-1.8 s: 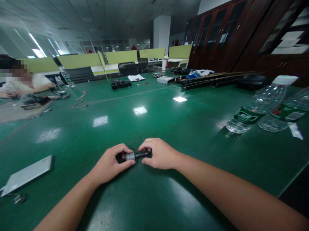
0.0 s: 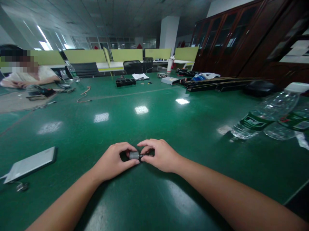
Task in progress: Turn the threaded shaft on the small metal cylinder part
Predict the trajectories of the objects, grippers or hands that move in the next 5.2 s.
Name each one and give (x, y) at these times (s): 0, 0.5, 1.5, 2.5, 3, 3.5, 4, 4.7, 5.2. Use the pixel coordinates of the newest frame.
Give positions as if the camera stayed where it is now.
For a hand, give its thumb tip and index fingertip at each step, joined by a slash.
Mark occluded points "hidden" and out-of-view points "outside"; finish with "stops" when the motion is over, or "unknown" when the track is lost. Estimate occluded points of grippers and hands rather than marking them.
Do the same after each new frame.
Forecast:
small dark coil spring: (146, 155) (149, 155) (150, 156) (151, 154) (151, 154) (152, 153) (153, 153) (158, 151) (157, 151)
right hand: (143, 158)/(137, 147) (145, 159)/(141, 156) (146, 161)/(144, 158) (149, 159)/(146, 156) (148, 161)/(147, 156) (150, 159)/(148, 156) (151, 158)/(149, 155) (155, 156)/(154, 154) (153, 156)/(150, 152)

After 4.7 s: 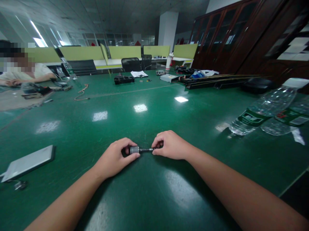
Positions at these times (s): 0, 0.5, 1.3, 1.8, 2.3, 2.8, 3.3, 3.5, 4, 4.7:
small dark coil spring: (157, 147) (156, 147) (149, 151) (150, 151) (151, 151) (153, 151) (157, 146) (156, 146) (150, 150) (149, 151)
right hand: (154, 152)/(153, 150) (152, 152)/(150, 148) (145, 155)/(142, 153) (147, 156)/(144, 153) (149, 156)/(147, 153) (151, 155)/(149, 152) (157, 151)/(154, 149) (156, 149)/(154, 147) (147, 155)/(144, 152) (145, 156)/(142, 153)

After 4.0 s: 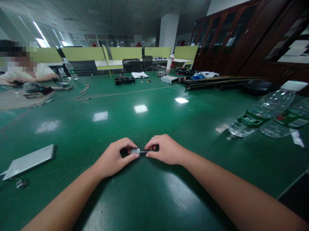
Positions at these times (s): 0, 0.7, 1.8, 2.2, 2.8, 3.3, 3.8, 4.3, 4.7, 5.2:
small dark coil spring: (150, 150) (149, 152) (151, 152) (157, 148) (156, 149) (149, 153) (149, 153) stops
right hand: (147, 155)/(144, 152) (145, 156)/(142, 153) (150, 156)/(147, 154) (155, 153)/(152, 150) (154, 155)/(151, 150) (147, 158)/(144, 155) (146, 158)/(143, 155) (147, 158)/(145, 156) (148, 158)/(146, 156) (151, 157)/(148, 155)

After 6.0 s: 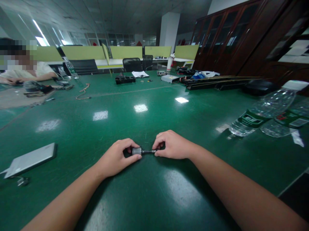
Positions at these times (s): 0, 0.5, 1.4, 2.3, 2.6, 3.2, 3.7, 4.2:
small dark coil spring: (157, 149) (159, 148) (148, 151) (151, 150) (151, 150) (153, 151) (154, 150) (157, 148)
right hand: (157, 154)/(153, 152) (159, 153)/(156, 151) (147, 155)/(142, 150) (147, 155)/(143, 152) (148, 155)/(145, 152) (150, 155)/(148, 152) (152, 154)/(150, 152) (155, 154)/(152, 152)

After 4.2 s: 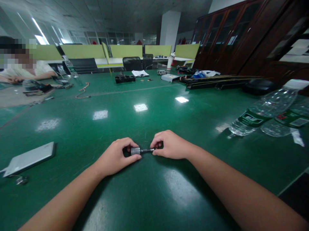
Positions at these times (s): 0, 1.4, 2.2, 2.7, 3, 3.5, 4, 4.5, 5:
small dark coil spring: (156, 148) (149, 151) (150, 151) (151, 151) (152, 150) (154, 150) (157, 149) (157, 148) (149, 150)
right hand: (154, 154)/(151, 151) (146, 156)/(142, 153) (148, 156)/(145, 154) (149, 156)/(146, 154) (150, 156)/(147, 153) (153, 155)/(150, 153) (157, 153)/(153, 150) (157, 154)/(153, 150) (147, 155)/(144, 152)

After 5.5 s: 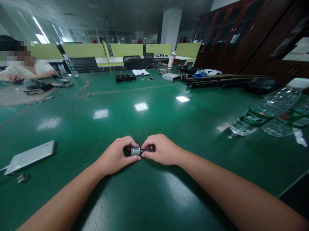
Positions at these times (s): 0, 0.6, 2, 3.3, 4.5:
small dark coil spring: (147, 150) (149, 150) (154, 150) (151, 151) (149, 151)
right hand: (143, 155)/(141, 152) (145, 155)/(143, 152) (151, 155)/(150, 152) (150, 155)/(148, 153) (145, 155)/(144, 154)

